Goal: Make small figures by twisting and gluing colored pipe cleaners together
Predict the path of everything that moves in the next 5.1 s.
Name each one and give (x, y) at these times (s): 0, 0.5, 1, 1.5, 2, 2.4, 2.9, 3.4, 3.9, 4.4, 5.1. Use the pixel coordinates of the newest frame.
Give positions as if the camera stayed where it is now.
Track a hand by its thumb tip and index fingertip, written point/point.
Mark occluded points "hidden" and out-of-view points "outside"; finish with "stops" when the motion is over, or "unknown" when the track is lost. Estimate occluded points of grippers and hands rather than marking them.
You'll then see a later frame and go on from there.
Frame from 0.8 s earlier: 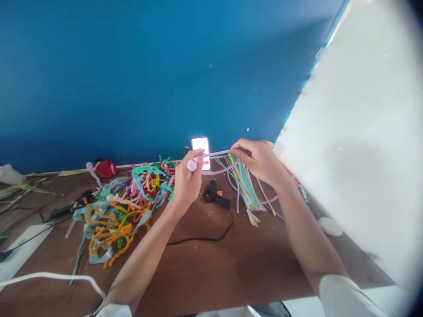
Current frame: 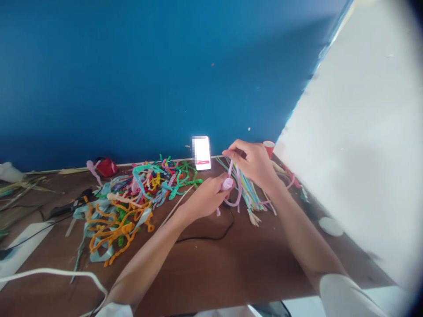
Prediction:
lilac pipe cleaner figure: (227, 185) (223, 181) (223, 183) (215, 177) (210, 175) (211, 175) (208, 173) (214, 175) (222, 181) (218, 177) (218, 176)
lilac pipe cleaner: (233, 176) (235, 176) (233, 177) (223, 166) (223, 164) (223, 165) (218, 161) (219, 161) (222, 162) (223, 158) (225, 157)
left hand: (230, 187)/(233, 190) (236, 178)/(231, 191) (242, 183)/(235, 196) (229, 170)/(226, 184) (230, 170)/(224, 186) (226, 167)/(222, 184) (222, 165)/(218, 182) (227, 169)/(219, 183) (228, 182)/(224, 183) (222, 178)/(219, 177) (221, 177)/(222, 172)
right hand: (224, 151)/(230, 158) (230, 144)/(230, 149) (226, 146)/(227, 149) (222, 149)/(217, 157) (222, 150)/(222, 159) (221, 148)/(221, 162) (217, 152)/(212, 160) (218, 150)/(215, 162) (221, 149)/(218, 161) (225, 145)/(221, 155) (229, 142)/(229, 155)

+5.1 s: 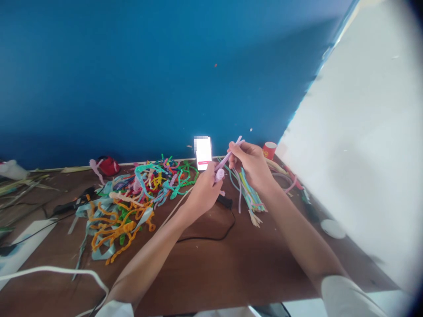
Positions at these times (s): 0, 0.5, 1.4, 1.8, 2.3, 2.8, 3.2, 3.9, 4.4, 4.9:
lilac pipe cleaner figure: (219, 176) (226, 182) (223, 178) (221, 178) (214, 173) (222, 179) (208, 164) (210, 157) (209, 156) (199, 161)
lilac pipe cleaner: (227, 158) (230, 159) (235, 157) (235, 157) (233, 147) (235, 155) (237, 140) (218, 148) (214, 155) (208, 157)
left hand: (222, 177)/(224, 173) (225, 179)/(224, 177) (221, 177)/(222, 184) (222, 176)/(226, 184) (221, 170)/(223, 187) (226, 177)/(227, 187) (215, 172)/(216, 159) (213, 162)/(218, 156) (208, 157)/(216, 168) (200, 153)/(202, 159)
right hand: (231, 142)/(231, 155) (236, 137)/(233, 151) (240, 135)/(239, 149) (243, 133)/(241, 145) (219, 154)/(218, 166) (241, 135)/(238, 148) (254, 127)/(249, 134) (238, 139)/(233, 147) (232, 144)/(224, 154) (223, 153)/(220, 161)

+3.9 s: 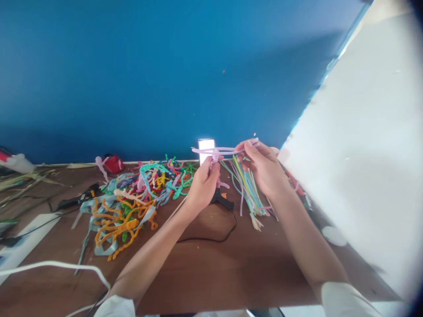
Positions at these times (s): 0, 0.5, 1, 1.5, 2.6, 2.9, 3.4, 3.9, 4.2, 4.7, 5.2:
lilac pipe cleaner figure: (215, 159) (216, 158) (205, 162) (210, 161) (220, 158) (222, 159) (221, 160) (223, 163) (222, 164) (224, 168) (225, 169)
lilac pipe cleaner: (225, 151) (220, 157) (214, 158) (211, 159) (223, 157) (224, 159) (224, 160) (220, 160) (220, 161) (221, 162) (221, 165)
left hand: (219, 164)/(224, 159) (215, 159)/(221, 170) (207, 155)/(208, 161) (214, 159)/(214, 162) (221, 163)/(223, 164) (223, 164)/(226, 168) (222, 163)/(225, 167) (223, 162)/(223, 170) (225, 165)/(224, 167) (227, 167)/(230, 171) (229, 170)/(231, 174)
right hand: (245, 143)/(239, 150) (238, 147)/(230, 157) (229, 155)/(225, 163) (222, 165)/(219, 167) (231, 160)/(229, 164) (232, 160)/(231, 166) (231, 161)/(230, 166) (230, 162)/(229, 167) (230, 162)/(230, 168) (232, 164)/(227, 164) (232, 167)/(228, 170)

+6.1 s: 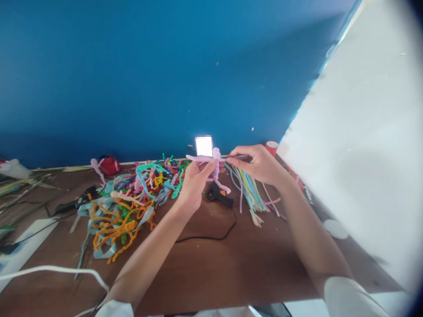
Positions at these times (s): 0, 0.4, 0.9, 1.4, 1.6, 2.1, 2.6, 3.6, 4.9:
right hand: (227, 160)/(227, 165) (229, 158)/(228, 161) (225, 158)/(220, 160) (227, 158)/(219, 162) (230, 157)/(221, 161) (228, 159)/(219, 162) (220, 160)/(220, 164) (226, 162)/(218, 158) (230, 156)/(223, 147)

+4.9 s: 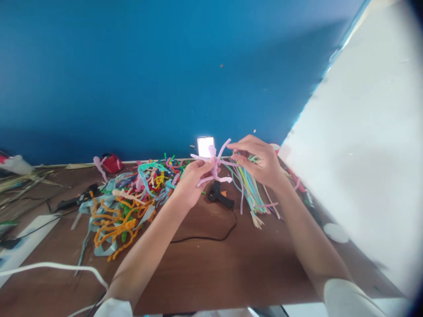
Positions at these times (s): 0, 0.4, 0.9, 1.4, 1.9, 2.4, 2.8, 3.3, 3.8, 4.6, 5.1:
lilac pipe cleaner figure: (215, 166) (220, 167) (224, 161) (210, 160) (223, 163) (211, 160) (213, 160) (222, 162) (213, 160) (215, 161) (224, 163)
lilac pipe cleaner: (215, 160) (224, 165) (216, 164) (207, 157) (216, 163) (207, 159) (207, 157) (216, 162) (208, 158) (211, 160) (218, 166)
left hand: (217, 159)/(218, 164) (222, 164)/(223, 168) (225, 170)/(222, 168) (216, 156)/(214, 164) (223, 165)/(224, 166) (217, 158)/(214, 164) (218, 161)/(215, 162) (222, 164)/(221, 166) (219, 163)/(217, 161) (219, 160)/(217, 167) (222, 165)/(222, 165)
right hand: (233, 157)/(226, 148) (231, 166)/(220, 163) (221, 160)/(227, 171) (223, 163)/(221, 157) (219, 162)/(228, 172) (223, 163)/(221, 157) (222, 162)/(225, 171) (223, 161)/(231, 173) (220, 163)/(220, 165) (226, 165)/(222, 157) (220, 158)/(231, 170)

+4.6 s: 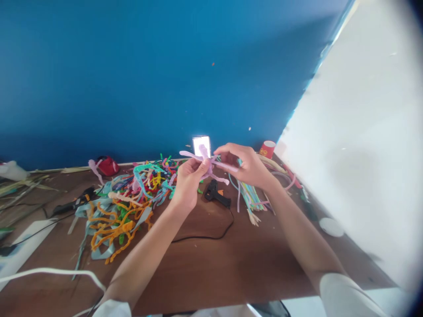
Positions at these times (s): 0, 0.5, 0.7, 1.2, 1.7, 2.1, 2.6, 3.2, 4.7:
lilac pipe cleaner figure: (207, 161) (216, 163) (205, 159) (206, 159) (203, 159) (202, 159) (207, 160) (207, 159) (215, 166)
lilac pipe cleaner: (204, 159) (210, 165) (201, 158) (199, 158) (200, 158) (200, 158) (203, 159) (201, 158) (216, 162)
left hand: (211, 159)/(209, 166) (214, 165)/(214, 165) (209, 160)/(206, 160) (209, 161)/(207, 162) (208, 160)/(207, 161) (206, 158)/(205, 161) (211, 163)/(209, 162) (214, 164)/(203, 150) (205, 166)/(211, 165)
right hand: (218, 164)/(214, 157) (212, 158)/(223, 170) (216, 155)/(220, 162) (214, 161)/(212, 162) (214, 157)/(218, 168) (220, 162)/(212, 157) (215, 157)/(223, 167) (212, 161)/(213, 166) (212, 165)/(214, 170)

